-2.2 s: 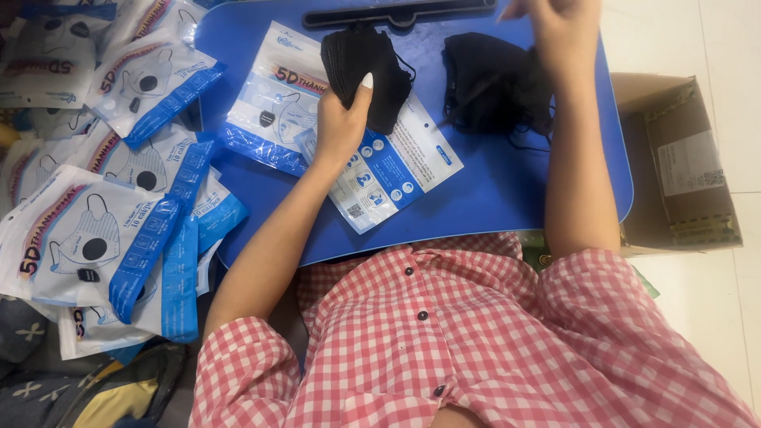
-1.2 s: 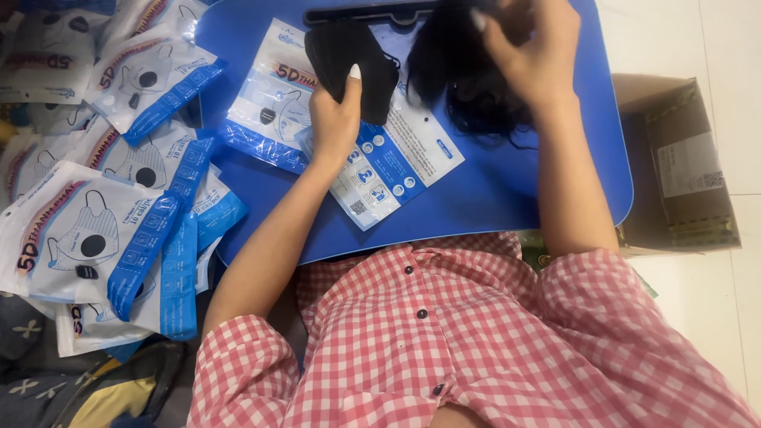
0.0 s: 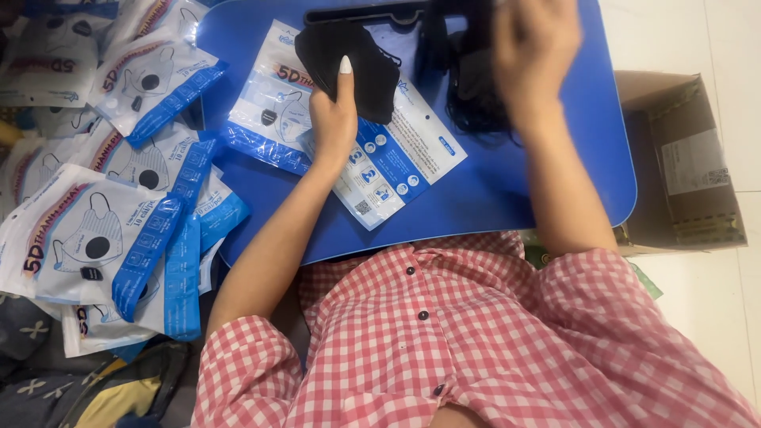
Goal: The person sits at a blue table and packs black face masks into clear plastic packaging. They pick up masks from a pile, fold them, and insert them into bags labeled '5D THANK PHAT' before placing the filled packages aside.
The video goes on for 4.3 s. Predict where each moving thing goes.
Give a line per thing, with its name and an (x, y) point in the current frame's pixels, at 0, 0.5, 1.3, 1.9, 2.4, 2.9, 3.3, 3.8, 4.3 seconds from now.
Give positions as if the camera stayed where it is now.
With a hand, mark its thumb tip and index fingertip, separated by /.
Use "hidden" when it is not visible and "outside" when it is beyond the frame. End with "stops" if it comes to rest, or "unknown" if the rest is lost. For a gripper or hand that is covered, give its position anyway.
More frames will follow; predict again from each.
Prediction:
stack of black face masks: (351, 68) (352, 67) (364, 60) (382, 83) (362, 82) (474, 35) stops
white and blue 5D mask bag: (392, 159) (392, 159) (392, 159) (392, 159) (392, 159) (381, 148) (350, 140) (343, 138) (327, 129)
left hand: (347, 67)/(355, 90) (348, 66)/(359, 89) (339, 65)/(359, 45) (354, 82)/(348, 68) (358, 77)/(367, 74) (403, 149)/(427, 123) (409, 163)/(401, 131) (377, 146)/(381, 123) (375, 164)/(368, 143)

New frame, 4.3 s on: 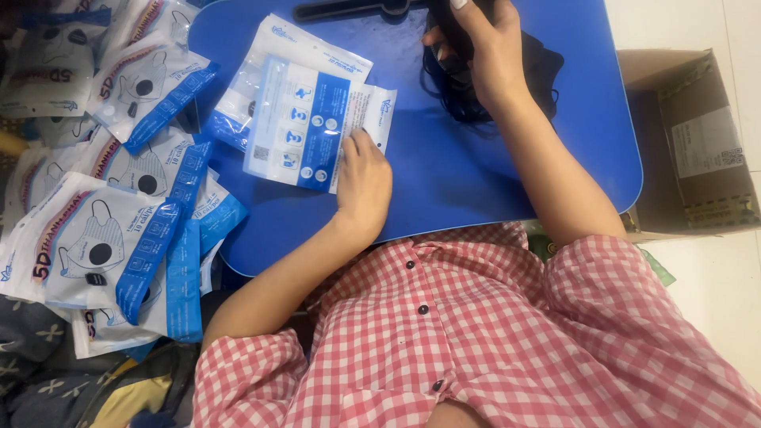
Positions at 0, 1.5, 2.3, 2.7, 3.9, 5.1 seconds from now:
stack of black face masks: (458, 26) (407, 57) hidden hidden hidden hidden
white and blue 5D mask bag: (319, 126) (323, 62) (91, 138) (118, 182) stops
left hand: (371, 159)/(363, 138) (386, 92)/(389, 59) (24, 194)/(15, 174) (71, 98)/(23, 81) (332, 39)/(342, 72) (339, 45)/(345, 84)
right hand: outside/(448, 6) (393, 79)/(405, 111) unknown

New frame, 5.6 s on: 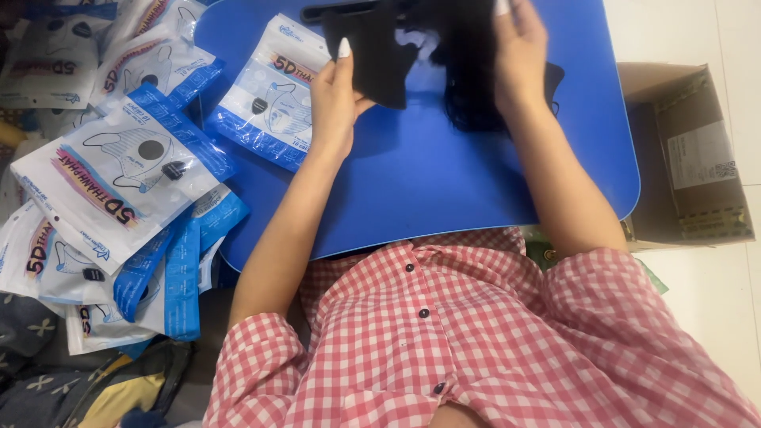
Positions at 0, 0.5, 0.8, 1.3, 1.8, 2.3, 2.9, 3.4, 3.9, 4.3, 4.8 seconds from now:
stack of black face masks: (373, 53) (377, 43) (375, 46) (363, 44) (365, 45) (365, 46) (366, 47) (376, 51) (392, 43) (347, 37) (356, 41)
left hand: (346, 45)/(370, 57) (362, 52)/(383, 45) (359, 52)/(372, 47) (340, 48)/(352, 41) (343, 49)/(356, 43) (345, 49)/(358, 44) (345, 50)/(359, 46) (357, 53)/(372, 53) (378, 57)/(394, 65) (330, 49)/(333, 33) (336, 50)/(349, 64)
right hand: outside (392, 83)/(381, 66) (420, 61)/(408, 53) (474, 68)/(501, 34) (477, 64)/(502, 23) (496, 44)/(509, 10) (509, 9)/(524, 25) outside/(533, 8) (398, 93)/(396, 86) (491, 14)/outside (479, 49)/(507, 20)

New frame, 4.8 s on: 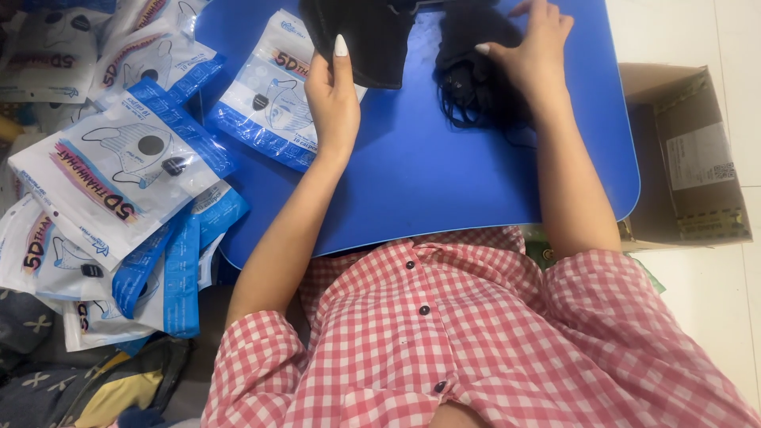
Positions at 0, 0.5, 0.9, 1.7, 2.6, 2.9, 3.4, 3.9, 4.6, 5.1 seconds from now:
stack of black face masks: (360, 38) (363, 40) (377, 50) (406, 43) (373, 43) (372, 43) (372, 43) (399, 51) (399, 42) (380, 42)
left hand: (341, 47)/(353, 62) (344, 47)/(356, 64) (357, 50)/(370, 56) (384, 77)/(389, 43) (365, 57)/(366, 48) (365, 57)/(367, 50) (363, 57)/(367, 50) (387, 66)/(392, 50) (379, 74)/(384, 43) (368, 54)/(370, 38)
right hand: (483, 48)/(511, 19) (495, 38)/(516, 7) (513, 10)/(509, 1) (464, 25)/(458, 9) (509, 46)/(533, 31) (520, 21)/(518, 15) (513, 23)/(509, 5) (455, 56)/(439, 53) (519, 15)/(533, 3) (515, 28)/(528, 16)

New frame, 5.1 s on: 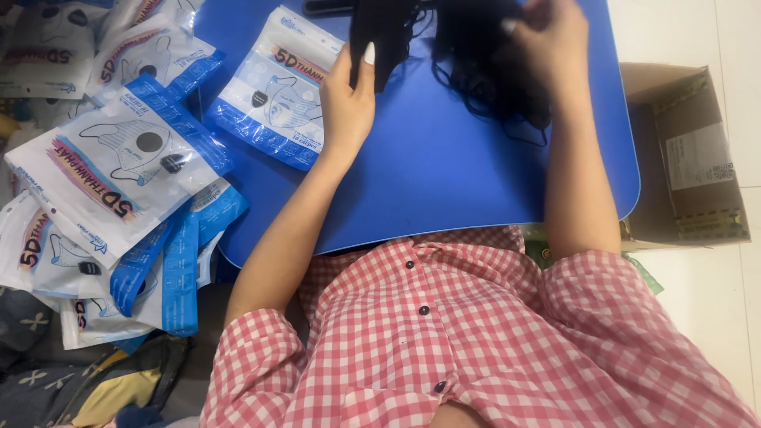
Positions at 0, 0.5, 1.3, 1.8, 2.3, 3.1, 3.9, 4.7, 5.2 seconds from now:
stack of black face masks: (380, 38) (400, 49) (405, 59) (404, 57) (403, 56) (389, 53) (352, 43) (356, 45) (359, 49)
left hand: (369, 50)/(370, 34) (391, 61)/(398, 53) (390, 64)/(387, 55) (389, 64)/(386, 54) (388, 65)/(385, 53) (368, 39)/(386, 27) (351, 46)/(334, 26) (354, 50)/(341, 30) (358, 51)/(349, 37)
right hand: (516, 25)/(530, 14) (456, 50)/(456, 45) (510, 50)/(539, 26) (514, 53)/(539, 22) (515, 49)/(538, 29) (404, 98)/(406, 88) (487, 42)/(519, 14) (507, 18)/(527, 16) outside/(541, 15)

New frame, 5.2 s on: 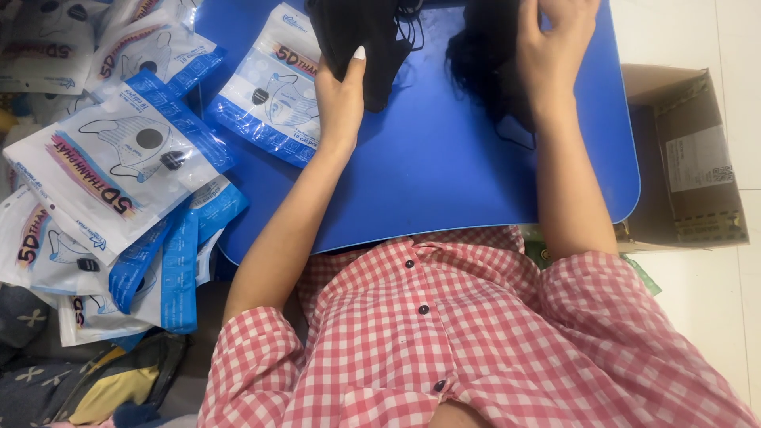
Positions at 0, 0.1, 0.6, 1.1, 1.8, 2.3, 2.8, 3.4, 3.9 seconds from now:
stack of black face masks: (361, 48) (361, 47) (377, 45) (377, 48) (384, 55) (388, 55) (409, 70) (366, 47) (365, 50)
left hand: (360, 49)/(351, 35) (360, 50)/(351, 37) (364, 46)/(372, 34) (371, 46)/(368, 27) (353, 36)/(355, 82) (363, 41)/(379, 34) (423, 89)/(408, 39) (374, 50)/(370, 41) (371, 50)/(364, 46)
right hand: outside/(544, 15) outside/(558, 24) (408, 86)/(396, 66) (441, 58)/(429, 30) (429, 91)/(416, 82) (482, 31)/(475, 40) (435, 79)/(415, 35) (498, 50)/(541, 29) (517, 7)/(536, 8)

